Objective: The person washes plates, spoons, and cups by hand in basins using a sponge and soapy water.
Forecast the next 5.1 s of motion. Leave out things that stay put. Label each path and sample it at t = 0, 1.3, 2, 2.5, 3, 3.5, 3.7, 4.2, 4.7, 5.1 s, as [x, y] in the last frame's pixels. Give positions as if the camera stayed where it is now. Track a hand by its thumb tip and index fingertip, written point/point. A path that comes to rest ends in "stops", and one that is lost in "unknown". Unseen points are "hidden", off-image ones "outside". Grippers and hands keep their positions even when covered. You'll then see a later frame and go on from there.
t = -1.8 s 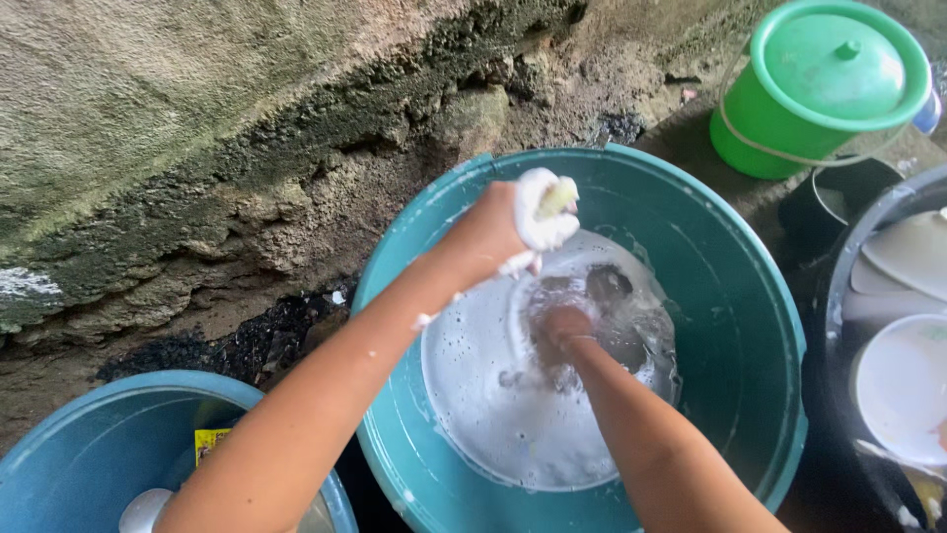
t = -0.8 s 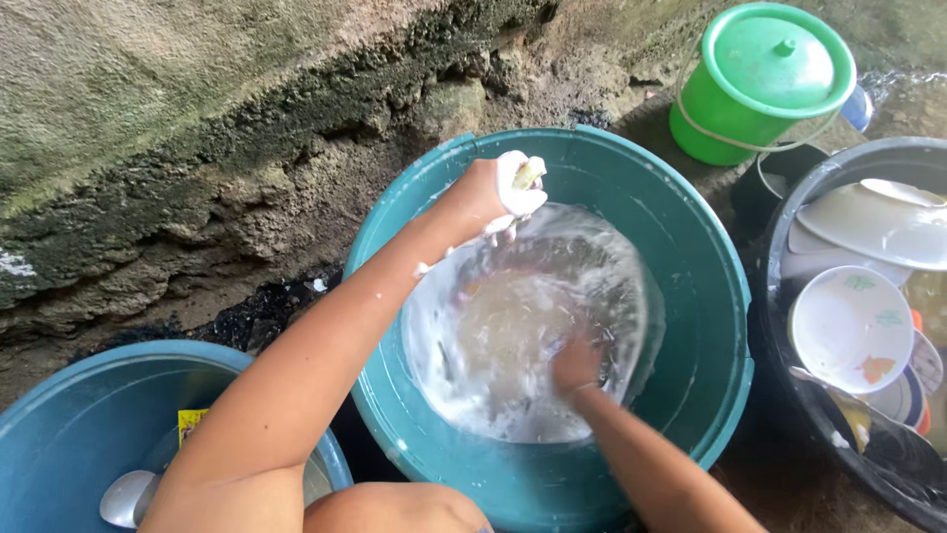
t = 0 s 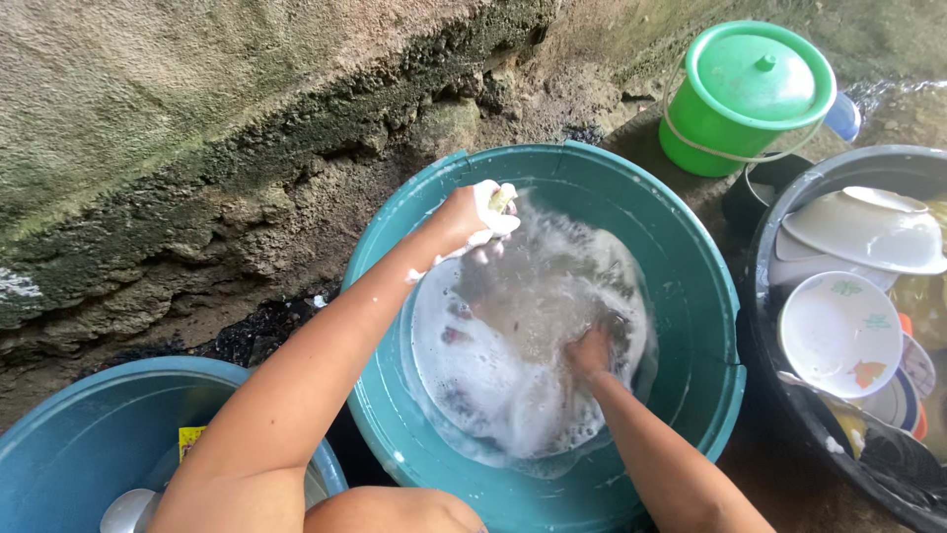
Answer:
soapy yellow-green sponge: [500, 203] [567, 279] [523, 202] [589, 312] [594, 234] [597, 215] [581, 276] [550, 178] [493, 89] [450, 132]
white plate with red and navy rim: [521, 338] [558, 249] [517, 275] [527, 270] [550, 251] [544, 236] [565, 229] [502, 226] [516, 216] [545, 222]
left hand: [514, 224]/[509, 213] [548, 302]/[540, 249] [518, 214]/[516, 223] [569, 317]/[573, 306] [582, 255]/[586, 255] [584, 228]/[590, 228] [568, 282]/[580, 277] [552, 188]/[550, 189] [514, 81]/[492, 88] [438, 76]/[452, 91]
right hand: [577, 340]/[591, 312] [621, 299]/[618, 261] [586, 331]/[578, 279] [587, 332]/[573, 294] [603, 311]/[610, 249] [599, 306]/[604, 242] [607, 301]/[619, 237] [564, 303]/[573, 232] [582, 258]/[586, 216] [642, 236]/[617, 220]

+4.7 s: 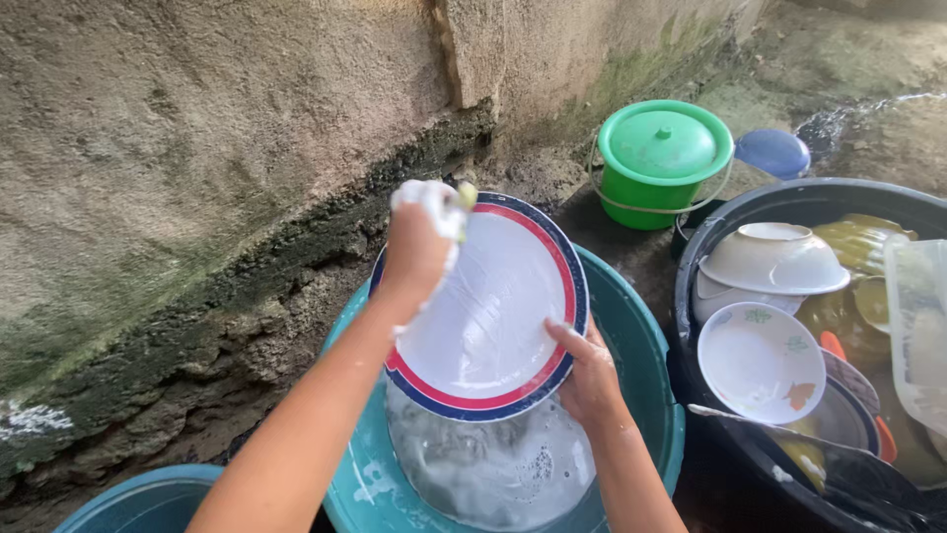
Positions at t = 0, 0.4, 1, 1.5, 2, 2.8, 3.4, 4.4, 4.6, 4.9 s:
soapy yellow-green sponge: [451, 204] [418, 244] [569, 317] [504, 250] [401, 266] [424, 241] [427, 222] [528, 276] [487, 256] [439, 229]
white plate with red and navy rim: [481, 306] [507, 309] [503, 324] [496, 327] [502, 312] [505, 313] [490, 339] [468, 361] [464, 380] [462, 359]
left hand: [466, 196]/[451, 203] [401, 206]/[418, 211] [545, 327]/[555, 314] [501, 266]/[503, 267] [437, 259]/[443, 266] [466, 257]/[448, 249] [443, 226]/[425, 226] [516, 260]/[524, 254] [500, 259]/[500, 249] [465, 237]/[468, 238]
right hand: [549, 334]/[552, 293] [599, 308]/[579, 294] [609, 304]/[573, 296] [600, 305]/[570, 294] [583, 314]/[587, 289] [576, 348]/[567, 332] [574, 367]/[561, 356] [530, 400]/[522, 362] [527, 402]/[513, 363] [534, 387]/[525, 337]

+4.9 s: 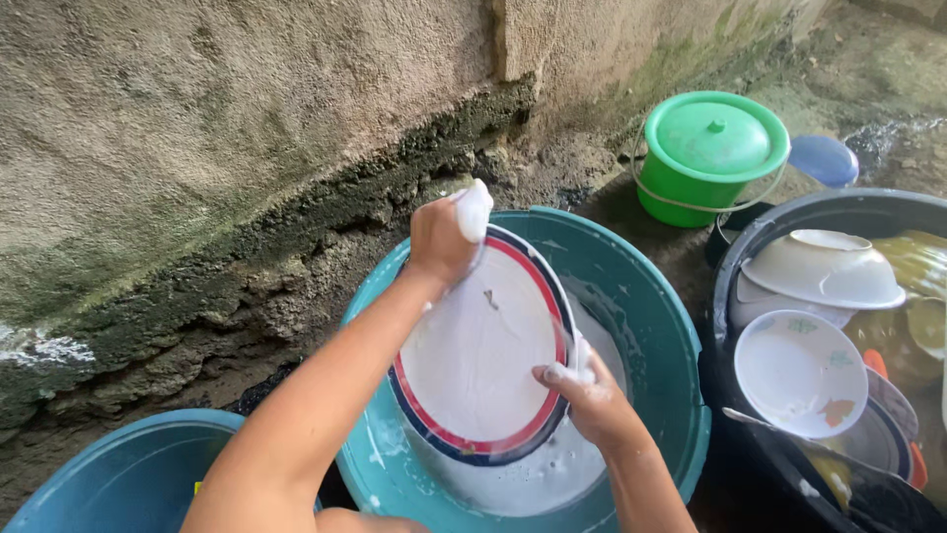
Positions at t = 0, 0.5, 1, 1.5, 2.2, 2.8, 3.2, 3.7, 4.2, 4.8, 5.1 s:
soapy yellow-green sponge: [471, 212] [568, 274] [453, 195] [490, 206] [489, 212] [485, 223] [482, 220] [461, 223] [466, 222] stops
white plate with red and navy rim: [481, 345] [489, 374] [477, 315] [483, 325] [480, 332] [476, 336] [478, 333] [476, 339] [479, 340] [482, 336] [488, 332]
left hand: [495, 223]/[499, 224] [577, 275]/[577, 280] [458, 171]/[453, 201] [498, 185]/[484, 215] [494, 191]/[480, 219] [492, 204]/[477, 229] [487, 199]/[473, 228] [463, 203]/[455, 234] [468, 203]/[461, 234] [463, 196]/[457, 230] [466, 194]/[461, 228]
right hand: [552, 380]/[545, 330] [565, 382]/[553, 335] [545, 349]/[545, 318] [558, 368]/[551, 357] [548, 376]/[542, 346] [537, 389]/[539, 366] [536, 377]/[539, 359] [546, 368]/[542, 340] [551, 371]/[544, 346] [543, 366]/[551, 331] [554, 353]/[558, 326]

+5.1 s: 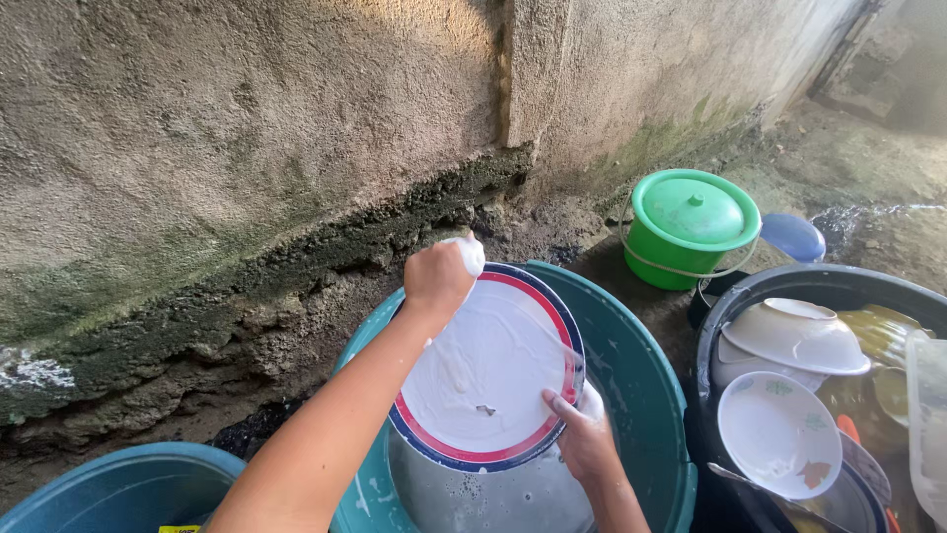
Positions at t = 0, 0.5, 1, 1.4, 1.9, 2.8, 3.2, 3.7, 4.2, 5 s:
soapy yellow-green sponge: [469, 255] [469, 254] [470, 257] [511, 254] [551, 367] [550, 361] [566, 381] [572, 373] [541, 307] [517, 271]
white plate with red and navy rim: [485, 367] [486, 365] [483, 366] [488, 363] [561, 316] [580, 324] [591, 326] [582, 326] [566, 330] [499, 381]
left hand: [473, 236]/[465, 267] [473, 236]/[463, 267] [475, 236]/[465, 266] [536, 257]/[519, 256] [572, 387]/[556, 371] [554, 372]/[579, 352] [569, 406]/[600, 393] [588, 388]/[591, 356] [560, 314]/[554, 288] [528, 308]/[536, 297]
right hand: [548, 390]/[551, 365] [552, 399]/[552, 363] [550, 401]/[551, 365] [573, 370]/[548, 363] [648, 356]/[608, 336] [668, 363]/[627, 341] [681, 366]/[640, 340] [674, 365]/[633, 339] [666, 366]/[627, 340] [563, 424]/[553, 374]

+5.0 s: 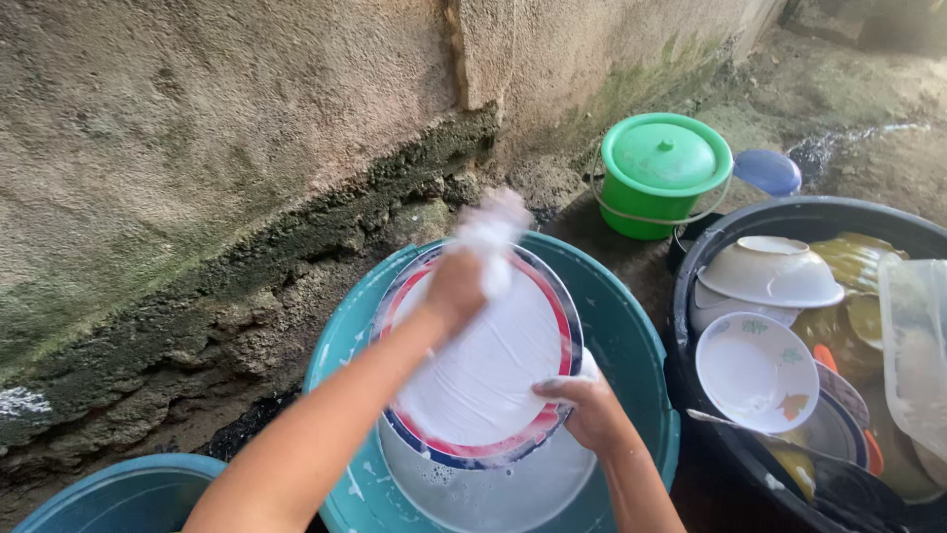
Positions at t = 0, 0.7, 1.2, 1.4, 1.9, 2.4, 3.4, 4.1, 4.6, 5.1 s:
soapy yellow-green sponge: [488, 240] [563, 325] [412, 257] [469, 291] [471, 287] [484, 291] [534, 296] [412, 219] [406, 203] [554, 264]
white plate with red and navy rim: [478, 354] [457, 371] [451, 350] [450, 396] [450, 393] [449, 388] [456, 383] [519, 307] [498, 277] [684, 170]
left hand: [503, 276]/[511, 264] [573, 340]/[588, 329] [419, 227]/[416, 251] [486, 272]/[474, 284] [485, 260]/[466, 281] [500, 268]/[478, 283] [535, 301]/[533, 300] [423, 208]/[422, 198] [519, 218]/[554, 225] [539, 190]/[594, 215]
right hand: [545, 391]/[533, 341] [525, 406]/[521, 357] [535, 352]/[517, 348] [520, 353]/[508, 349] [535, 366]/[513, 336] [541, 377]/[521, 346] [521, 381]/[518, 360] [606, 320]/[588, 306] [583, 307]/[584, 301] [781, 187]/[786, 169]

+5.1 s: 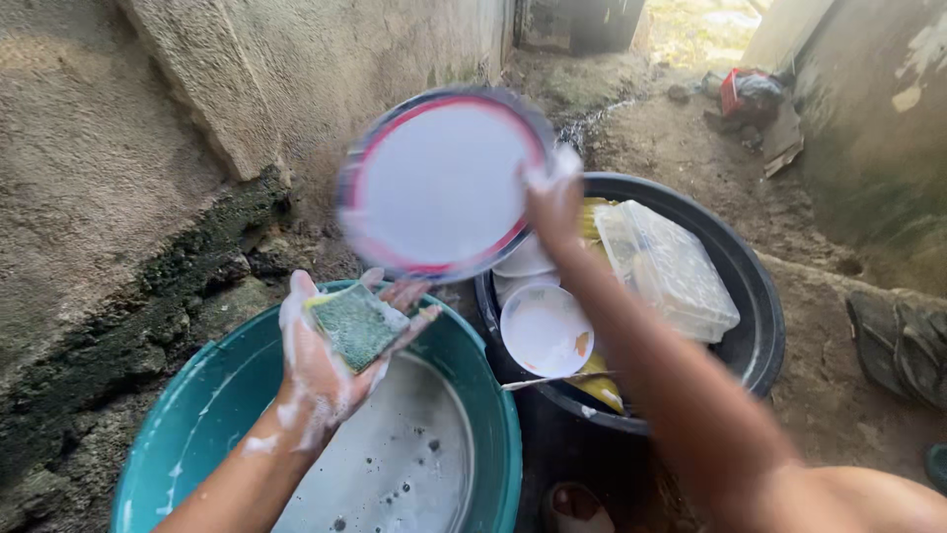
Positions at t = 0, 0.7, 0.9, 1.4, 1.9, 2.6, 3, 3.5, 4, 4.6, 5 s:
soapy yellow-green sponge: [355, 324] [329, 405] [302, 382] [264, 374] [264, 419] [294, 402] [285, 419] [286, 431] [290, 433] [270, 447] [269, 460]
white plate with red and navy rim: [447, 184] [630, 203] [632, 192] hidden hidden hidden hidden hidden hidden hidden hidden
metal spoons: hidden hidden hidden hidden hidden hidden hidden hidden outside [424, 464] [405, 475]
left hand: [301, 265]/[375, 261] [277, 351]/[350, 355] [266, 325]/[305, 325] [278, 342]/[299, 366] [270, 385]/[289, 404] [302, 369]/[314, 386] [302, 395]/[309, 415] [300, 403]/[304, 424] [303, 403]/[307, 423] [285, 416]/[289, 435] [291, 425]/[291, 431]
right hand: [522, 170]/[518, 155] [647, 205]/[641, 200] [630, 224]/[630, 211] [426, 412]/[427, 397] [399, 462]/[404, 455] [452, 499]/[432, 481] [458, 469]/[462, 443] [465, 503]/[452, 484] outside [437, 475]/[431, 459] [387, 482]/[394, 443]

